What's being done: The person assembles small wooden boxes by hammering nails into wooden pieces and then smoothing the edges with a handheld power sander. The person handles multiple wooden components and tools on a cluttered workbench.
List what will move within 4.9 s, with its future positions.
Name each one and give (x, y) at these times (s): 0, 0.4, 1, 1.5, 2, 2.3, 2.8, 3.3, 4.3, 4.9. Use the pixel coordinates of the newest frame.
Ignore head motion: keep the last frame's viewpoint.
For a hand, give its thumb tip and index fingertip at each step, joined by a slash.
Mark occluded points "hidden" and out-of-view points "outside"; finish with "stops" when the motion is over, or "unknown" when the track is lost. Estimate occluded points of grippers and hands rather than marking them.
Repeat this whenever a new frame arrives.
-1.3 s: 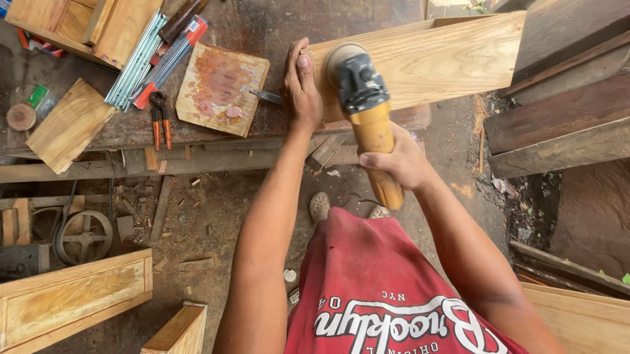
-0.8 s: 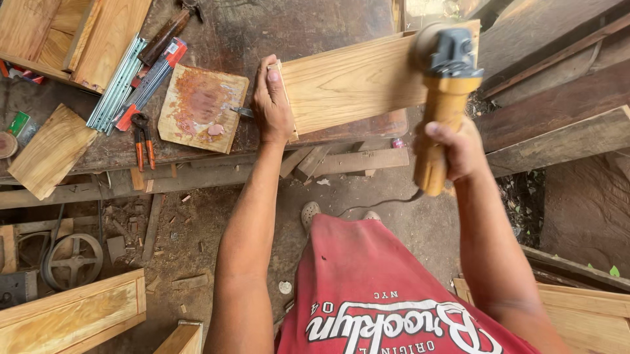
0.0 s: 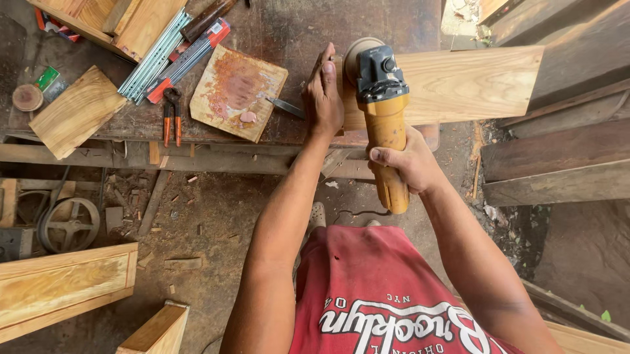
yellow handheld power sander: (383, 120) (452, 119) (490, 156) (522, 167) (512, 179) (545, 164) (509, 190) (449, 169) (404, 138) (403, 168)
long light wooden box: (438, 87) (427, 89) (441, 99) (437, 103) (440, 97) (437, 95) (446, 98) (455, 89) (456, 83) (458, 80)
left hand: (325, 64)/(329, 46) (342, 64)/(332, 48) (340, 74)/(346, 63) (346, 82)/(347, 72) (347, 84)/(349, 74) (346, 82)/(347, 72) (351, 80)/(351, 70) (345, 62)/(349, 49) (351, 63)/(354, 51) (350, 56)/(350, 42)
right hand: (373, 154)/(376, 138) (436, 143)/(430, 136) (477, 182)/(472, 161) (508, 191)/(504, 172) (502, 205)/(495, 188) (528, 187)/(517, 172) (499, 212)/(488, 197) (436, 199)/(433, 183) (394, 172)/(394, 153) (393, 202)/(392, 179)

